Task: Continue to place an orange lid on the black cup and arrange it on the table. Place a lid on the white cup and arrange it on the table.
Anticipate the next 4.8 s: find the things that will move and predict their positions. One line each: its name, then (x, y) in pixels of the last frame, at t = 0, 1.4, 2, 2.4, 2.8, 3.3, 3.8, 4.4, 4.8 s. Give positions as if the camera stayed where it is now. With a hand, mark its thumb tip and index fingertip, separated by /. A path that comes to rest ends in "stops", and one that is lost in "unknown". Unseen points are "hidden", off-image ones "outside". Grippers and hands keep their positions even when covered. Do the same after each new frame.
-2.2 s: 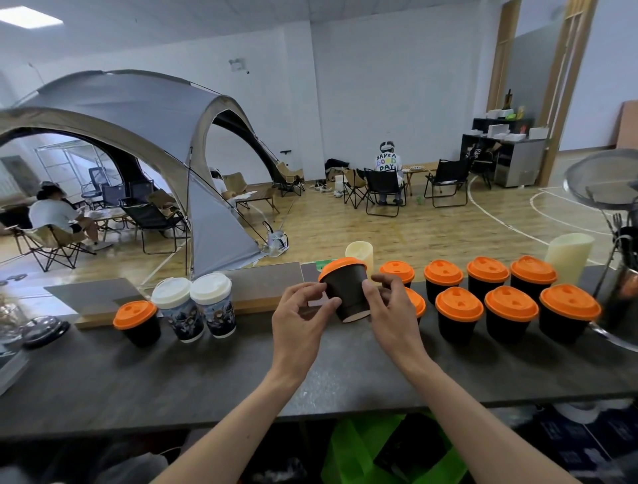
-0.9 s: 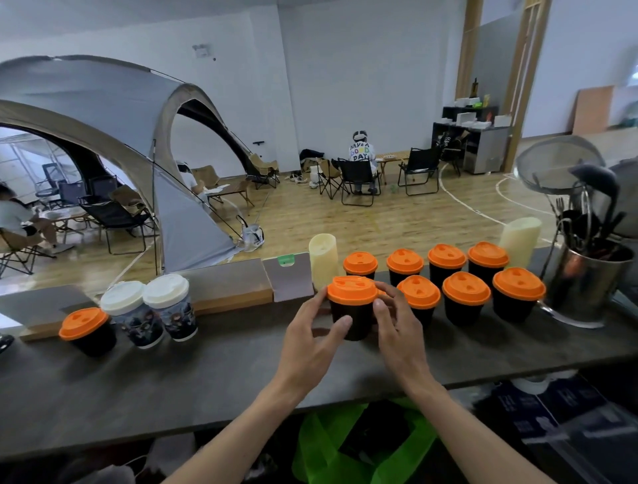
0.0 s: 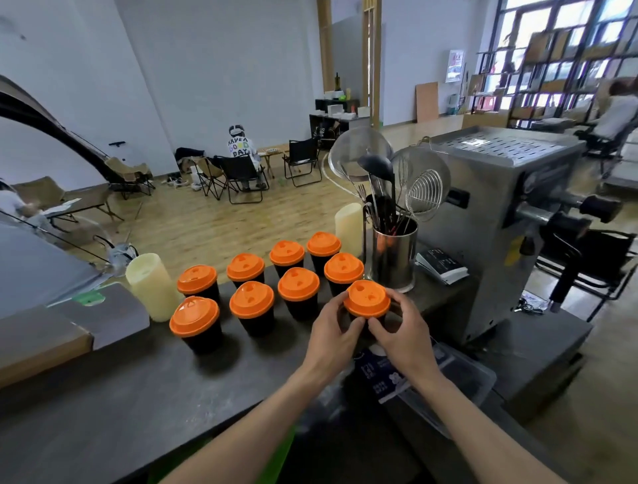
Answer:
printed white cup with white lid: outside outside outside outside (8, 392) (74, 394) (78, 402) (66, 408) (75, 399)
left hand: (363, 317)/(350, 288) outside outside outside outside (66, 418)/outside (50, 407)/(35, 358) (17, 445)/outside unknown
right hand: (365, 318)/(381, 290) outside outside outside outside/(13, 340) (63, 417)/(80, 341) (51, 374)/(52, 342) (19, 380)/(40, 336) unknown

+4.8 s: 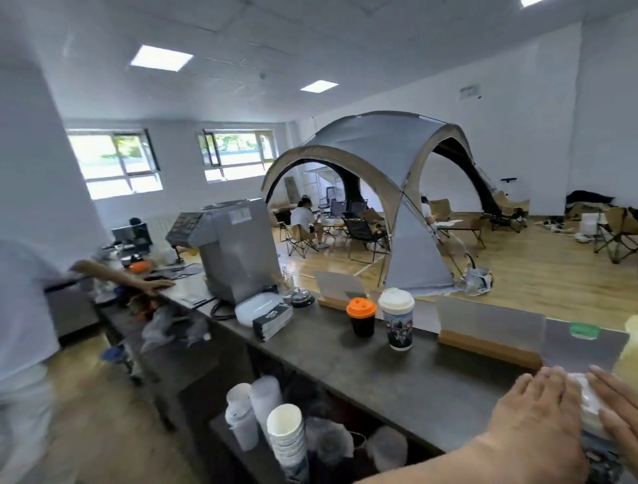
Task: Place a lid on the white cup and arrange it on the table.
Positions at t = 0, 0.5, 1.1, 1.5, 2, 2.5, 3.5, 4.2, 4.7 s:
printed white cup with white lid: (599, 431) (596, 426) outside outside (633, 394) outside outside hidden hidden

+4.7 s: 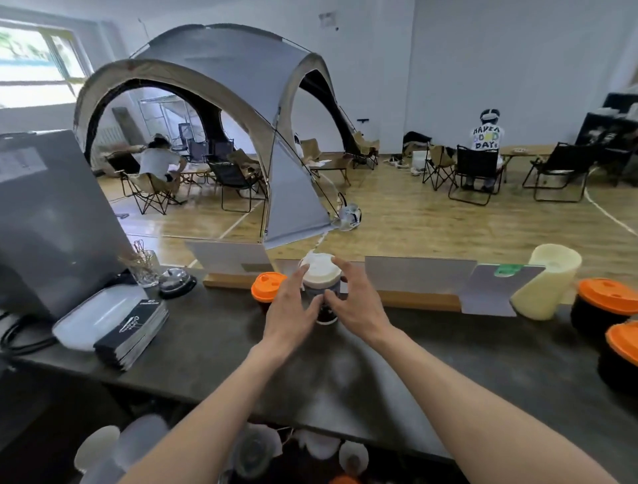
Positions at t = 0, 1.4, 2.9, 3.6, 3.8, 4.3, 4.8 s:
printed white cup with white lid: (322, 285) outside (629, 407) outside outside outside outside
left hand: (321, 296)/(306, 263) outside outside/(582, 362) outside outside outside outside
right hand: (324, 292)/(333, 258) outside outside outside outside outside outside

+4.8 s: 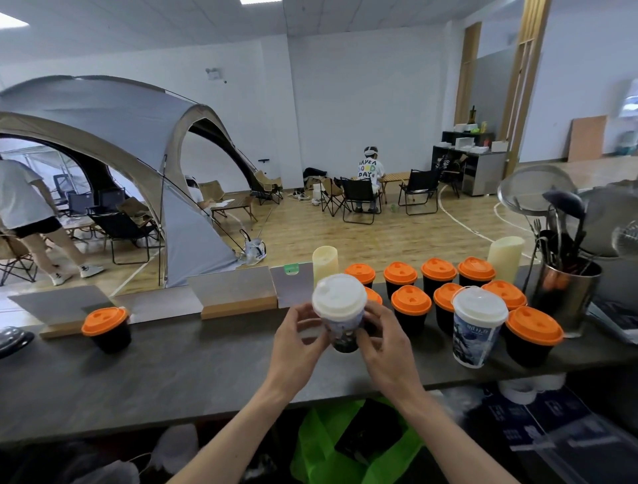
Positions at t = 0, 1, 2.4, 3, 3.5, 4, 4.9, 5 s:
printed white cup with white lid: (341, 312) (421, 332) hidden (420, 333) stops
black cup with orange lid: (108, 329) (108, 329) (110, 324) (283, 333) (308, 350) (309, 345) (306, 356) (305, 358)
left hand: (335, 334)/(320, 306) (407, 351)/(392, 332) (109, 330)/(95, 313) (277, 331)/(271, 316) (298, 344)/(293, 324) (309, 349)/(301, 321) (298, 370)/(295, 326) (292, 381)/(281, 326)
right hand: (357, 329)/(361, 305) (440, 357)/(450, 349) (118, 333)/(124, 309) (279, 338)/(294, 322) (316, 350)/(322, 329) (315, 348)/(312, 320) (309, 359)/(313, 320) (314, 370)/(329, 324)

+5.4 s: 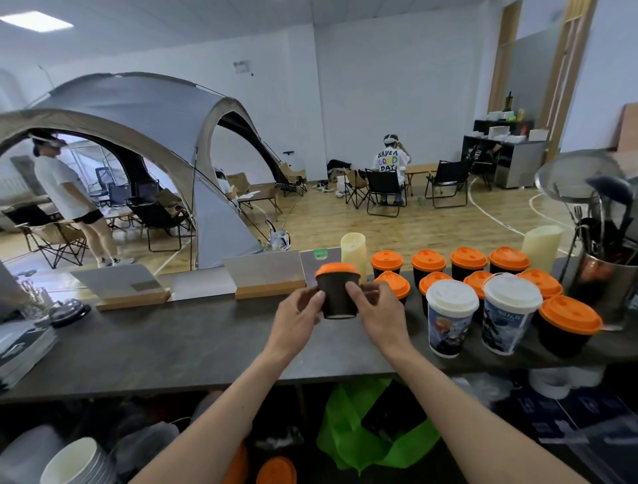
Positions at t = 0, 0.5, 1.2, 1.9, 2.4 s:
black cup with orange lid: (338, 290) (333, 268) (339, 273) (352, 297) (387, 328)
left hand: (321, 294)/(318, 289) (322, 267)/(313, 269) (325, 277)/(311, 268) (349, 307)/(335, 276) (393, 343)/(372, 312)
right hand: (348, 284)/(360, 286) (351, 260)/(353, 266) (357, 268)/(353, 270) (370, 298)/(374, 268) (403, 336)/(403, 302)

